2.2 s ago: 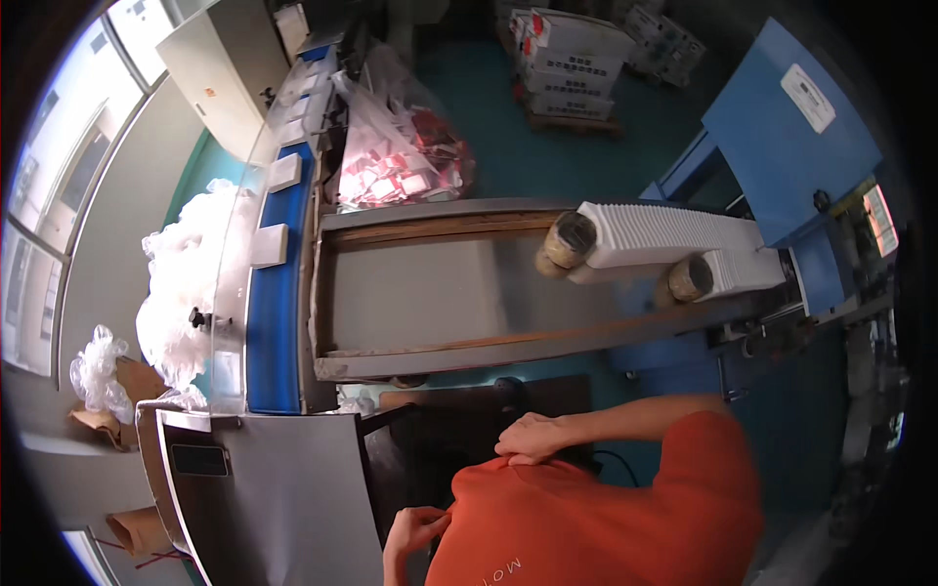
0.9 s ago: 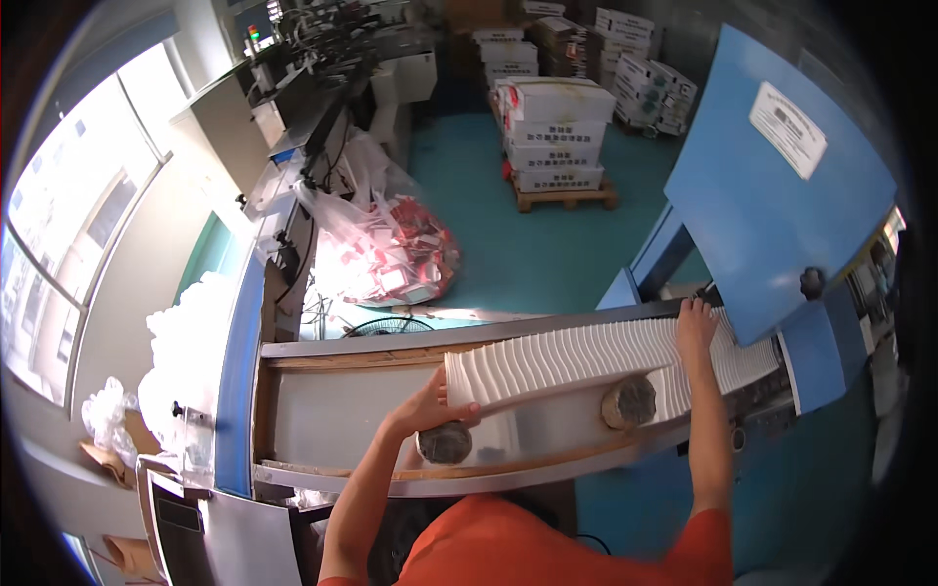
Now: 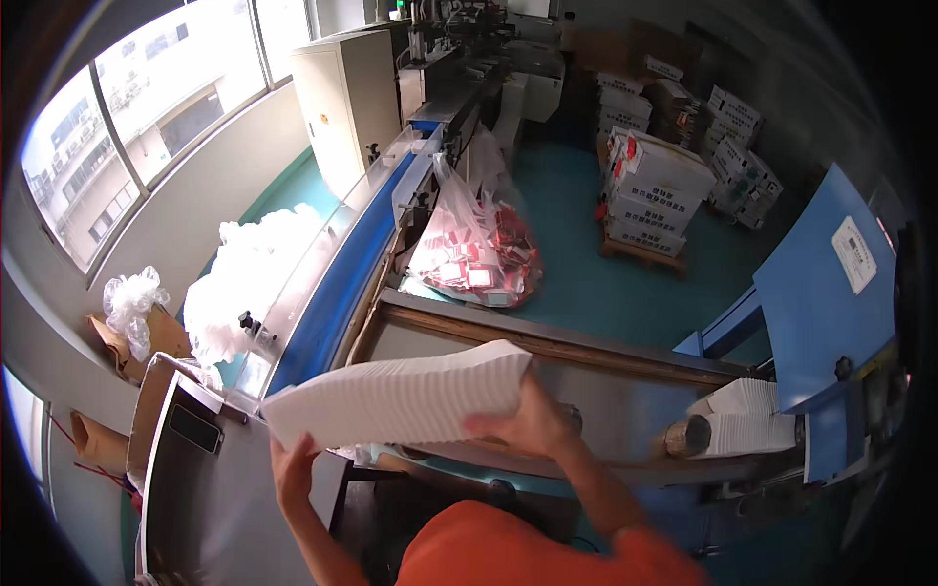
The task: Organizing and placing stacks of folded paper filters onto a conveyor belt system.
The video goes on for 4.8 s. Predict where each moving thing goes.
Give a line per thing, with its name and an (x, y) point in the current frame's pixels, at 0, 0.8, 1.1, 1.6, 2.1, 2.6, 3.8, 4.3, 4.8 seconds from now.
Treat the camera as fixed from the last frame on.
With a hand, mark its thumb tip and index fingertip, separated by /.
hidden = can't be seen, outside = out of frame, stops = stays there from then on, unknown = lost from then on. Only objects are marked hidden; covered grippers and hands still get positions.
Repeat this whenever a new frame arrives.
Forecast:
long stack of folded white paper filters: (399, 400) (256, 532) (258, 522) (258, 521) (252, 519) (256, 510) (258, 508) (266, 516) (267, 519)
folded white paper filter: hidden (215, 456) (206, 381) (206, 381) (206, 381) (206, 381) (206, 381) hidden hidden
folded white paper filter: hidden hidden hidden (258, 426) (265, 193) stops
folded white paper filter: hidden hidden hidden hidden (225, 436) (222, 221) stops
folded white paper filter: hidden hidden hidden hidden hidden (188, 394) (236, 201) stops
folded white paper filter: hidden hidden hidden hidden hidden hidden hidden (231, 398) (280, 207)
left hand: (304, 433)/(287, 406) outside outside outside (233, 580)/outside (226, 573)/outside (228, 568)/(220, 582) stops
right hand: (470, 422)/(495, 362) (277, 472)/(286, 478) (269, 464)/(287, 458) (308, 420)/(311, 424) (297, 430)/(300, 432) (288, 455)/(293, 458) (273, 454)/(292, 455) (283, 444)/(294, 450) (288, 439)/(296, 447)

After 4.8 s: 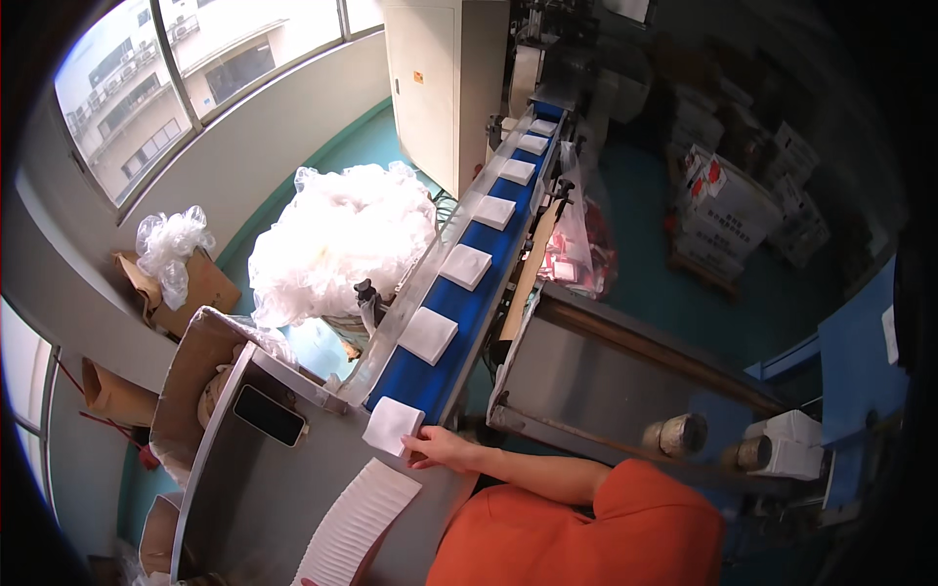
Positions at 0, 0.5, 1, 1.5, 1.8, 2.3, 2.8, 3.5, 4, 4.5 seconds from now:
folded white paper filter: (393, 426) (463, 213) (463, 213) (463, 213) (463, 213) (463, 213) (463, 213) hidden hidden hidden
folded white paper filter: hidden (374, 446) (411, 278) (411, 278) (411, 278) (411, 278) (411, 278) (411, 278) hidden hidden
folded white paper filter: hidden hidden (385, 457) (479, 178) (479, 178) (479, 178) (479, 178) (479, 178) (479, 178) hidden
folded white paper filter: hidden hidden hidden (398, 479) (470, 200) stops
folded white paper filter: hidden hidden hidden hidden hidden hidden (383, 444) (392, 321) stops
left hand: (306, 579)/outside (310, 578)/outside (313, 575)/outside (314, 571)/(297, 582) (320, 561)/(301, 574) (320, 564)/(301, 576) (322, 563)/(303, 574) (328, 562)/(306, 568) (332, 554)/(307, 562) (331, 550)/(304, 558)
right hand: (399, 438)/(401, 445) (400, 446)/(402, 451) (404, 452)/(405, 458) (403, 472)/(404, 480) (380, 474)/(392, 469) (396, 443)/(400, 458) (403, 443)/(403, 449) (380, 473)/(390, 467) (405, 440)/(406, 448) (411, 452)/(407, 452)

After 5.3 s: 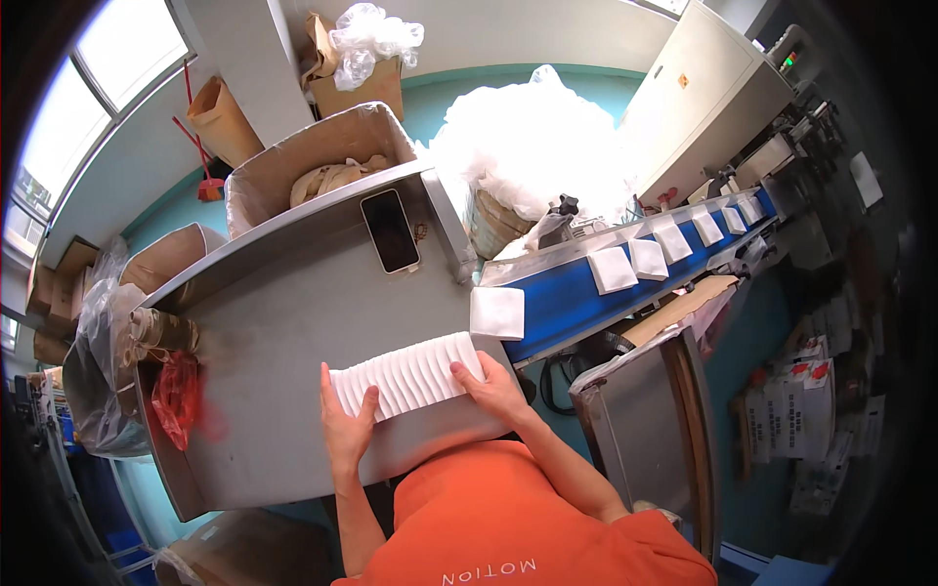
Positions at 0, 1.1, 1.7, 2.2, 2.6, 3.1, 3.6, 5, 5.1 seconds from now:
long stack of folded white paper filters: (406, 377) hidden hidden (412, 377) (416, 377) (414, 379) (381, 383) (420, 370) (417, 372)
folded white paper filter: hidden (488, 346) (641, 255) (641, 255) (641, 255) (641, 255) (641, 255) hidden hidden
folded white paper filter: hidden hidden hidden (485, 351) (519, 305) (519, 305) (519, 305) hidden hidden
folded white paper filter: hidden hidden hidden hidden hidden hidden (513, 342) (673, 247) (673, 247)
right hand: (460, 363)/(460, 360) (484, 366)/(476, 366) (495, 349)/(487, 350) (493, 364)/(485, 365) (463, 364)/(450, 367) (463, 373)/(456, 368) (475, 350)/(469, 352) (456, 366)/(449, 367) (458, 367)/(446, 369)

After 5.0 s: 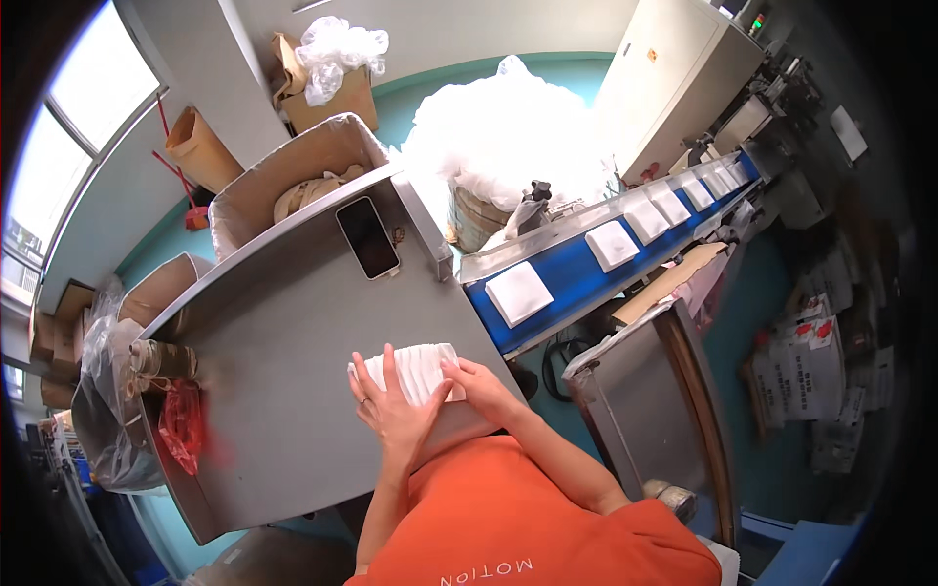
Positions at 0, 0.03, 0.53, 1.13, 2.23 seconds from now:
right hand: (443, 366)/(437, 367) (445, 366)/(434, 370) (445, 358)/(441, 359) (467, 367)/(462, 364) (459, 366)/(455, 374)

